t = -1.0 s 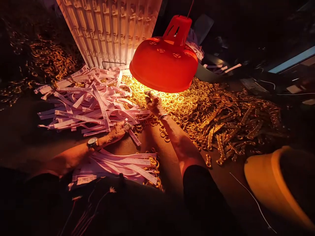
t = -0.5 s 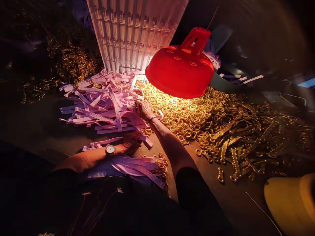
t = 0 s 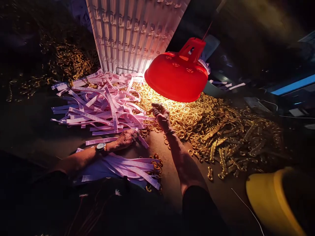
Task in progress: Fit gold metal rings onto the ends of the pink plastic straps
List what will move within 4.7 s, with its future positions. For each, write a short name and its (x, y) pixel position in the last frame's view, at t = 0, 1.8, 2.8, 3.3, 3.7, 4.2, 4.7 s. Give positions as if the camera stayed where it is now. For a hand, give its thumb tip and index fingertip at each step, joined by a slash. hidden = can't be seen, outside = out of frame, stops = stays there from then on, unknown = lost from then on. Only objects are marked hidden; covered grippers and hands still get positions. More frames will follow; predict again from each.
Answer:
gold metal ring: hidden (155, 128) (149, 139) (152, 135) (152, 137) (152, 139) (148, 139)
right hand: (153, 106)/(148, 104) (157, 123)/(156, 129) (150, 136)/(149, 141) (155, 133)/(153, 134) unknown

